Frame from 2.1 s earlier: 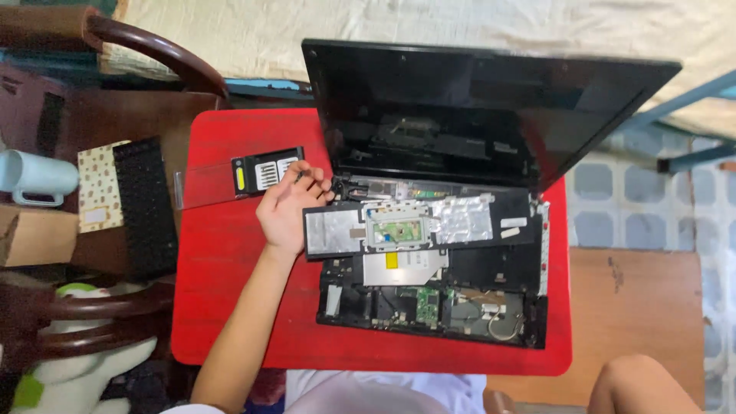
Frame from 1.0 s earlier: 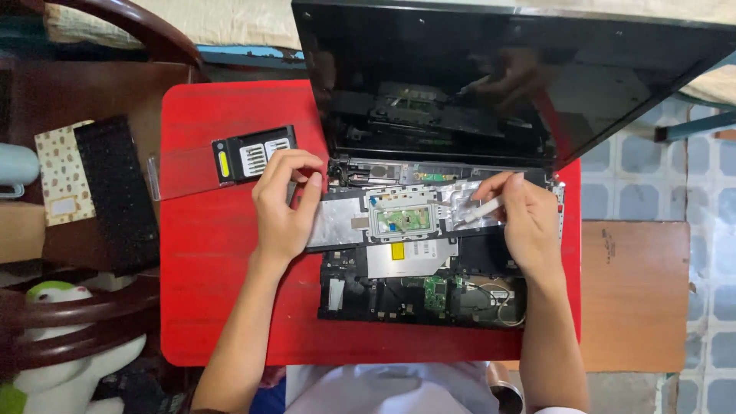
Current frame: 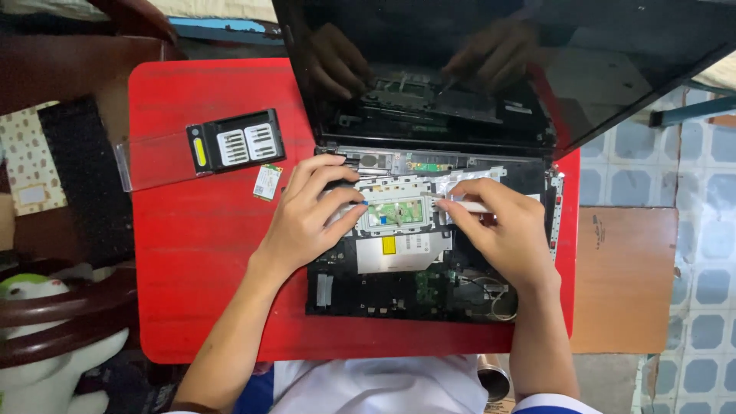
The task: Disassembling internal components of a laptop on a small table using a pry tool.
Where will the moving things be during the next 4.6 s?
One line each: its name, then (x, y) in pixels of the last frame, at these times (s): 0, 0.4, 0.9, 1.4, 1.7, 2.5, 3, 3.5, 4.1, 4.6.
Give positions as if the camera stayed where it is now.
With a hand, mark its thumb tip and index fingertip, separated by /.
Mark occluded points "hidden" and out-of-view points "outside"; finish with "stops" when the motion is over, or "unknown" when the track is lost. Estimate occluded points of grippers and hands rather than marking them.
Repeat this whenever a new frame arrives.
right hand: (445, 200)/(450, 194) (452, 199)/(448, 191) (450, 201)/(446, 186) (449, 200)/(443, 190) (445, 205)/(440, 201) (416, 239)/(399, 231) (413, 236)/(395, 229) (416, 235)/(400, 223) (418, 237)/(398, 224) (415, 237)/(397, 217)

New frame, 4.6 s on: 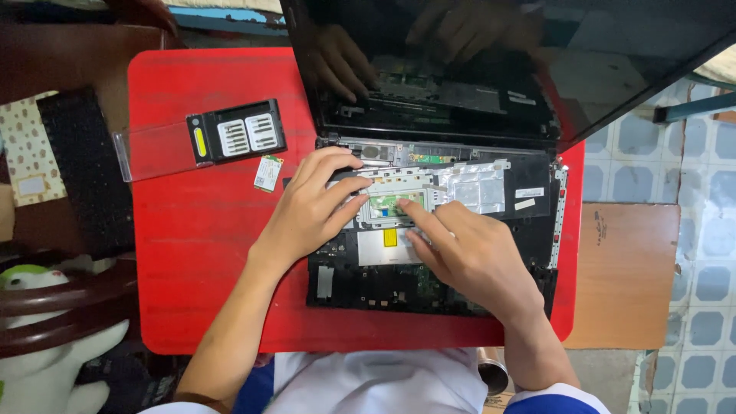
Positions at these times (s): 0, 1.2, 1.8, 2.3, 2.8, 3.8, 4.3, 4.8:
left hand: (366, 193)/(369, 185) (364, 194)/(367, 187) (362, 195)/(367, 187) (329, 173)/(338, 159) (298, 151)/(305, 145) (307, 155)/(316, 149) stops
right hand: (418, 228)/(400, 208) (393, 239)/(374, 228) (368, 236)/(359, 226) (366, 228)/(357, 229) (378, 236)/(365, 232) (367, 230)/(351, 228) (376, 228)/(359, 230) (366, 227)/(366, 233)

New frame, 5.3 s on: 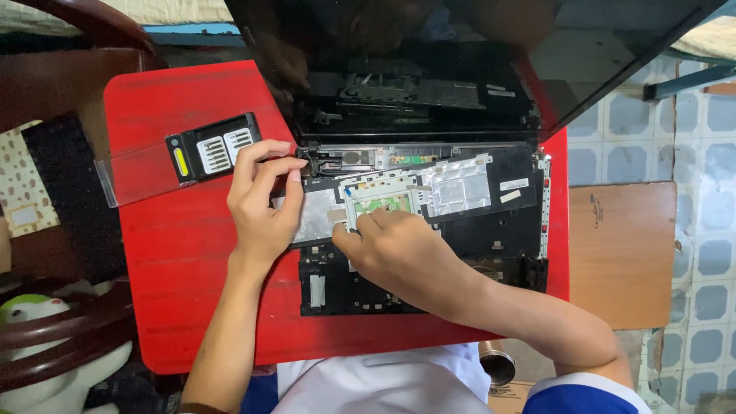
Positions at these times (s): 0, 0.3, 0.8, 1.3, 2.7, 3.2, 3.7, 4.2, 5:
black palm rest panel with touchpad board: (401, 204) (400, 204) (400, 204) (400, 204) (400, 204) (400, 204) (400, 204) (400, 203) (398, 221)
thin white pry tool: hidden (406, 204) (527, 152) (527, 154) (530, 153) (531, 151) (530, 152) (528, 151) (546, 140)
left hand: (292, 166)/(302, 164) (286, 162)/(291, 151) (269, 157)/(273, 147) (269, 159)/(272, 154) (285, 179)/(289, 166) (287, 179)/(291, 167) (288, 176)/(292, 160) (293, 182)/(297, 163) (292, 231)/(305, 177)
right hand: (357, 235)/(352, 238) (391, 228)/(377, 229) (519, 139)/(515, 131) (513, 143)/(513, 134) (512, 142)/(510, 135) (513, 144)/(511, 134) (514, 145)/(513, 129) (514, 150)/(511, 126) (527, 133)/(529, 113)

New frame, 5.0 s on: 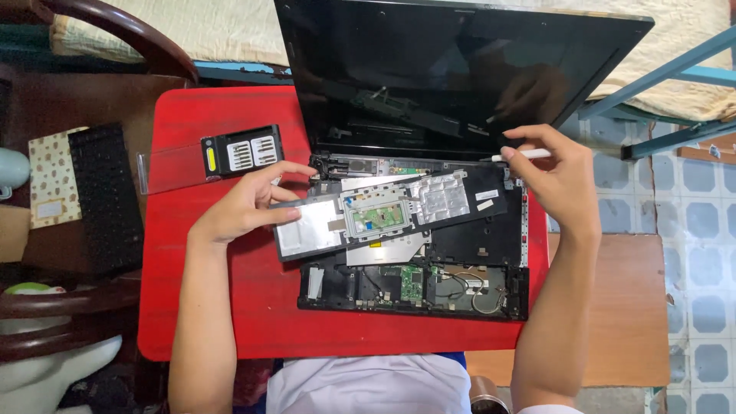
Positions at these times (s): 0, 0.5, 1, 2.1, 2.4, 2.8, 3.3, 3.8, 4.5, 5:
black palm rest panel with touchpad board: (393, 214) (300, 276) (153, 279) (178, 225) (178, 209) stops
thin white pry tool: (520, 155) (533, 153) (525, 167) (492, 172) (493, 172) (478, 175) (465, 176) (460, 208) (450, 213) (452, 212)
silver optical drive with yellow label: (385, 244) (385, 244) (385, 244) (385, 244) (385, 244) (385, 244) (388, 203) (388, 201) stops
left hand: (301, 213)/(317, 171) (208, 216)/(217, 189) (16, 348)/(39, 294) (163, 305)/(130, 276) (181, 288)/(136, 255) (323, 229)/(320, 182) (359, 200)/(362, 166) (348, 197)/(355, 169) (343, 195)/(349, 169) (341, 189)/(348, 173)
right hand: (504, 150)/(505, 133) (520, 142)/(521, 135) (509, 158)/(512, 150) (476, 167)/(476, 158) (475, 169)/(474, 159) (463, 168)/(461, 161) (452, 174)/(445, 160) (448, 207)/(437, 201) (432, 209)/(425, 202) (433, 209)/(424, 201)

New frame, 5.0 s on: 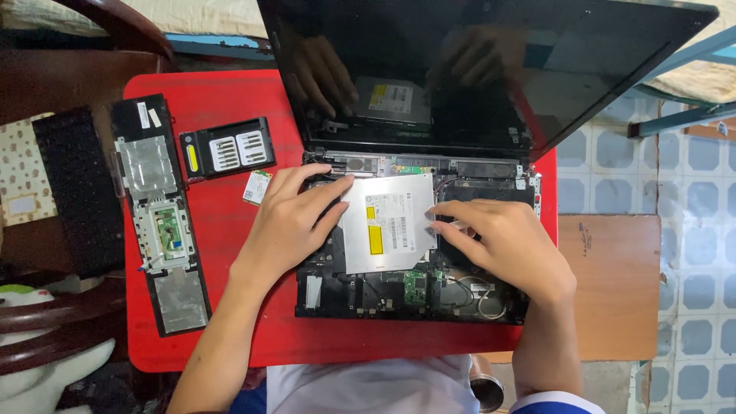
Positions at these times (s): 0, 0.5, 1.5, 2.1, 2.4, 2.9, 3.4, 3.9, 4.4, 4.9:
left hand: (340, 200)/(348, 184) (349, 205)/(352, 187) (344, 206)/(343, 171) (347, 211)/(351, 170) (341, 203)/(344, 164) (339, 203)/(345, 168) stops
right hand: (442, 223)/(431, 213) (441, 222)/(431, 212) (444, 228)/(431, 214) (447, 225)/(434, 212) (450, 224)/(436, 212) (450, 224)/(437, 210) (451, 223)/(439, 209) (451, 222)/(438, 208) (437, 225)/(426, 211) (395, 215)/(388, 202)

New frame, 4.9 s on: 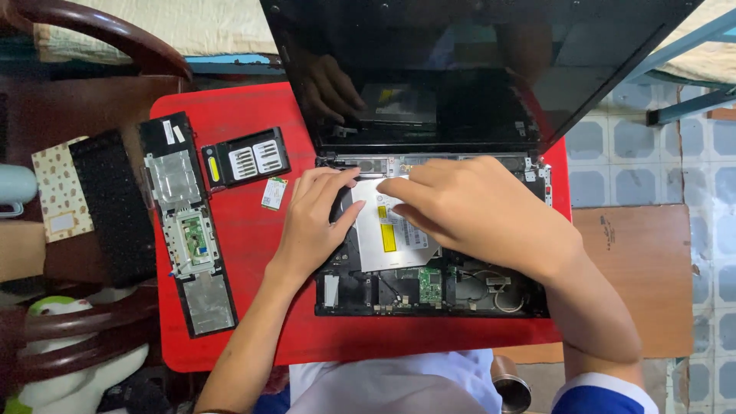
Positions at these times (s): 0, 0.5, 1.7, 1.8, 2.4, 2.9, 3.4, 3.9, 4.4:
left hand: (363, 203)/(356, 171) (361, 202)/(354, 173) (359, 200)/(353, 175) (359, 200)/(353, 176) (359, 201)/(351, 172) (357, 201)/(343, 164) (357, 203)/(340, 164) (355, 206)/(341, 164) (353, 208)/(340, 173)
right hand: (403, 208)/(396, 195) (367, 188)/(358, 174) (356, 165)/(349, 154) (357, 166)/(348, 155) (356, 167)/(348, 156) (353, 172)/(337, 152) (350, 173)/(339, 158) (352, 176)/(331, 153) (347, 183)/(325, 160)

